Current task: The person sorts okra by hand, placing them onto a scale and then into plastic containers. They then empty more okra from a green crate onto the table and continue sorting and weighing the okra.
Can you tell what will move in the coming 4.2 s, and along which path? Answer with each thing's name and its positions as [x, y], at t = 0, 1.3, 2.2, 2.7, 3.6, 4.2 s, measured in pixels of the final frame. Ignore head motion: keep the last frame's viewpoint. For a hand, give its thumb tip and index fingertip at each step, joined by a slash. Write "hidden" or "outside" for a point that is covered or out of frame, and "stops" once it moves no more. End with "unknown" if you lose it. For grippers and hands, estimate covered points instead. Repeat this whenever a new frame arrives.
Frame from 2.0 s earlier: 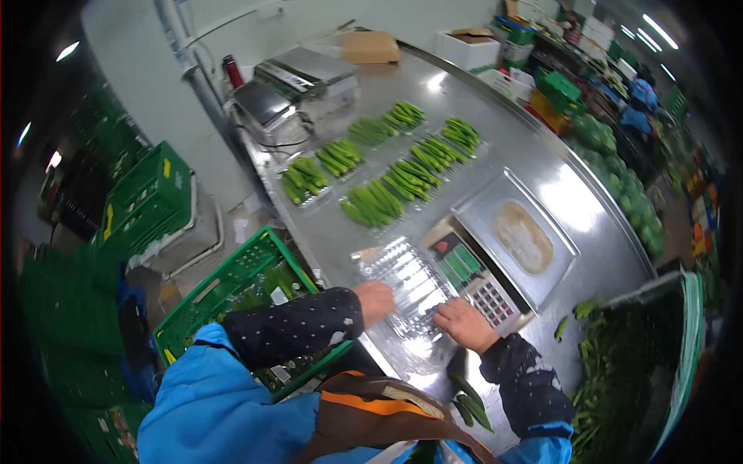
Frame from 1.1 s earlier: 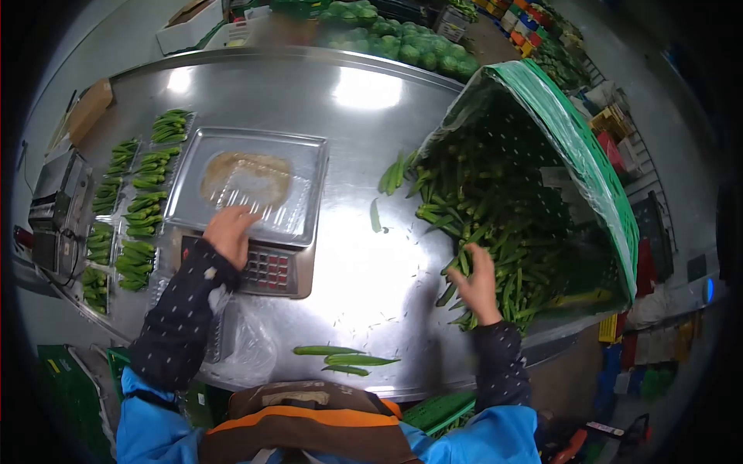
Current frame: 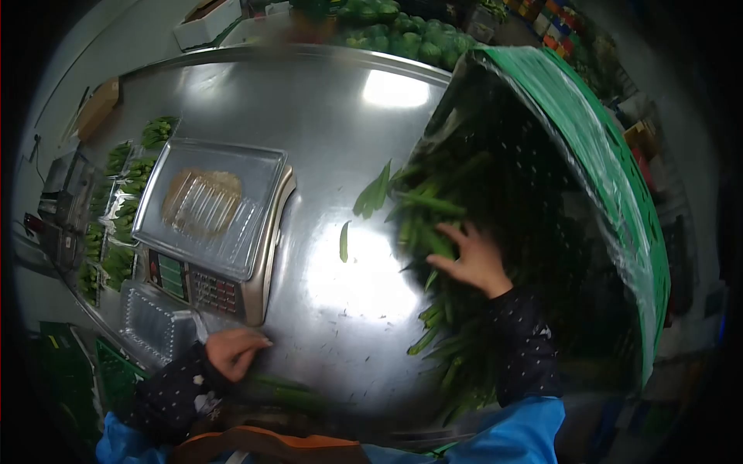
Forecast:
bunch of okra pods: hidden [403, 342] [308, 394] [290, 380] [252, 370] [208, 370]
left hand: [248, 350]/[264, 346] [312, 389]/[319, 375] [302, 379]/[329, 367] [298, 387]/[307, 368] [246, 364]/[264, 351] [194, 367]/[217, 351]
right hand: [431, 259]/[443, 227] [386, 352]/[396, 337] [323, 403]/[326, 388] [357, 308]/[388, 299] [313, 312]/[323, 303] outside

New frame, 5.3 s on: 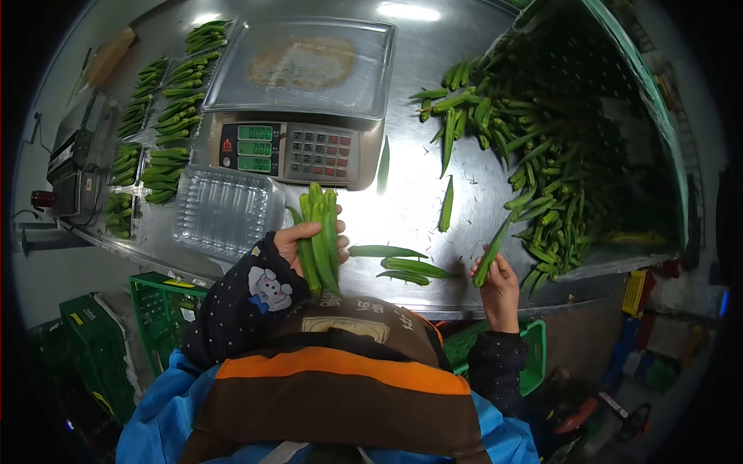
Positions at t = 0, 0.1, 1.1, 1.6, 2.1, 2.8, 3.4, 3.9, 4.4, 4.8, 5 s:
bunch of okra pods: [318, 238] [324, 235] [364, 218] [339, 67] [332, 75] [321, 73] stops
okra pod: [492, 251] [480, 254] [387, 226] hidden hidden hidden hidden hidden hidden hidden hidden
left hand: [316, 227]/[340, 210] [325, 223]/[344, 208] [374, 229]/[383, 197] [330, 69]/[352, 46] [324, 109]/[337, 51] [261, 65]/[257, 54] [288, 59]/[296, 39] [248, 65]/[275, 47] [214, 108]/[224, 97] [237, 190]/[245, 185] [245, 191]/[253, 186]
right hand: [486, 261]/[480, 247] [483, 264]/[473, 249] [392, 261]/[397, 244] [437, 258]/[441, 251] [443, 150]/[457, 140] [412, 92]/[413, 87] [420, 159]/[429, 147] [372, 74]/[371, 65] [451, 157]/[451, 150] [454, 103]/[451, 89] [452, 103]/[441, 89]

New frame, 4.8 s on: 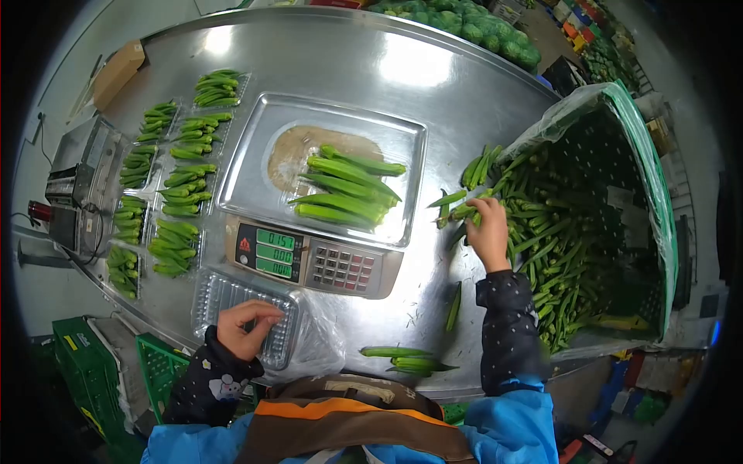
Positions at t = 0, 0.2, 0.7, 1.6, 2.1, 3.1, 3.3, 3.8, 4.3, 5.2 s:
clear plastic tray: [344, 188] [344, 188] [344, 188] [344, 188] [344, 188] [344, 188] [344, 188] [344, 188] [346, 186] [128, 239]
bunch of okra pods: [348, 188] [348, 188] [348, 188] [348, 188] [348, 188] [348, 188] [348, 188] [348, 188] [355, 185] [131, 237]
okra pod: hidden [474, 204] [449, 286] hidden hidden hidden hidden hidden hidden hidden
okra pod: hidden hidden hidden hidden [503, 231] [475, 253] [439, 222] [356, 162] hidden hidden
left hand: [269, 319]/[276, 315] [277, 320]/[285, 317] [366, 324]/[371, 292] [396, 358]/[401, 350] [372, 352]/[376, 344] [378, 353]/[382, 345] [382, 357]/[386, 350] [356, 335]/[359, 326] [296, 177]/[287, 165] [96, 255]/[99, 245]
right hand: [474, 220]/[474, 205] [472, 217]/[464, 201] [480, 274]/[470, 272] [532, 361]/[534, 358] [513, 244]/[514, 244] [475, 281]/[475, 271] [452, 249]/[452, 237] [417, 184]/[417, 174] [409, 202]/[416, 185] [224, 306]/[222, 295]

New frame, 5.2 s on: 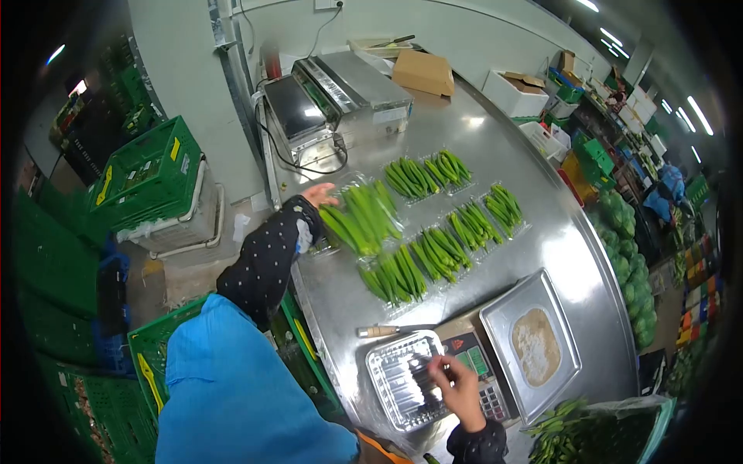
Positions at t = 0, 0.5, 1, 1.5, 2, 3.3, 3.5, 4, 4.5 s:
clear plastic tray: [409, 378] [409, 378] [424, 388] [524, 343] stops
bunch of okra pods: hidden hidden hidden [572, 409] [572, 409] [579, 405] [581, 396] outside outside
left hand: [324, 186]/[331, 182] [313, 180]/[309, 170] [403, 418]/[420, 416] [506, 356]/[516, 363] [509, 446]/[522, 449] outside outside [515, 454]/[511, 450] outside
right hand: [431, 373]/[433, 364] [437, 429]/[430, 416] [460, 451]/[461, 440] outside [535, 463]/[550, 458] [572, 408]/[573, 411] [567, 401]/[570, 403] outside/[527, 461] outside

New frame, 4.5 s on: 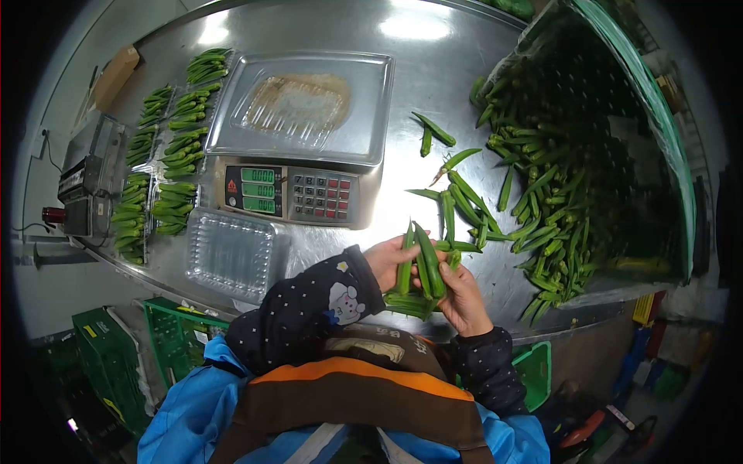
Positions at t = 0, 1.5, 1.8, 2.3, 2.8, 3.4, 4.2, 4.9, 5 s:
bunch of okra pods: [423, 262] [382, 270] [383, 270] [394, 278] [393, 278] [390, 276] [361, 180] [302, 110] [301, 110]
okra pod: [454, 258] [471, 259] [472, 268] [466, 258] [495, 260] [512, 225] [468, 282] [477, 189] [456, 142]
left hand: [416, 246]/[432, 241] [400, 261]/[400, 252] [400, 262]/[404, 246] [408, 276]/[413, 258] [409, 277]/[412, 259] [405, 273]/[410, 259] [369, 202]/[366, 176] [304, 154]/[316, 93] [286, 113]/[279, 66]
right hand: [439, 265]/[429, 255] [462, 260]/[464, 248] [454, 271]/[455, 262] [448, 262]/[463, 259] [479, 253]/[486, 251] [498, 218]/[500, 218] [442, 274]/[444, 269] [465, 187]/[471, 176] [445, 143]/[457, 132]

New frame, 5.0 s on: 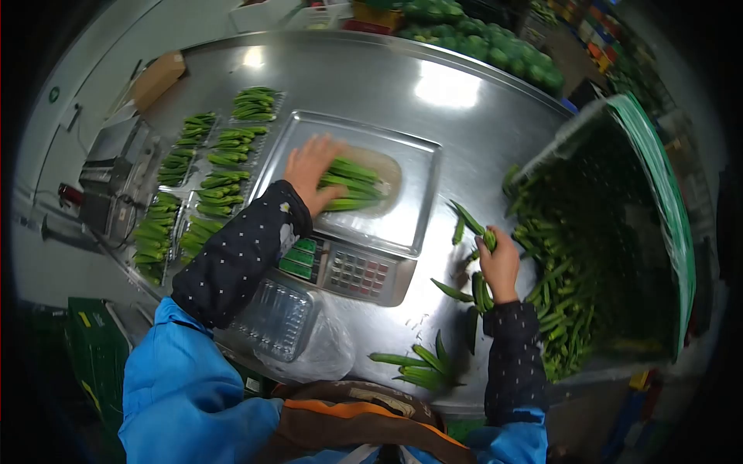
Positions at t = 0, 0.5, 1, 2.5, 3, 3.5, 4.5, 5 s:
bunch of okra pods: hidden hidden hidden [456, 377] [477, 379] [493, 378] [485, 375] [483, 375]
okra pod: [489, 240] [488, 199] [433, 231] hidden hidden hidden hidden hidden
left hand: [340, 192]/[339, 142] [301, 182]/[301, 160] [330, 216]/[333, 177] [474, 380]/[478, 371] [489, 376]/[489, 377] [504, 369]/[505, 367] [499, 380]/[500, 363] [494, 370]/[507, 360]
right hand: [479, 240]/[491, 230] [477, 206]/[488, 186] [417, 239]/[423, 221] [541, 374]/[549, 364] [542, 370]/[551, 365] [545, 360]/[551, 355] [556, 341]/[570, 341] [488, 398]/[497, 386]

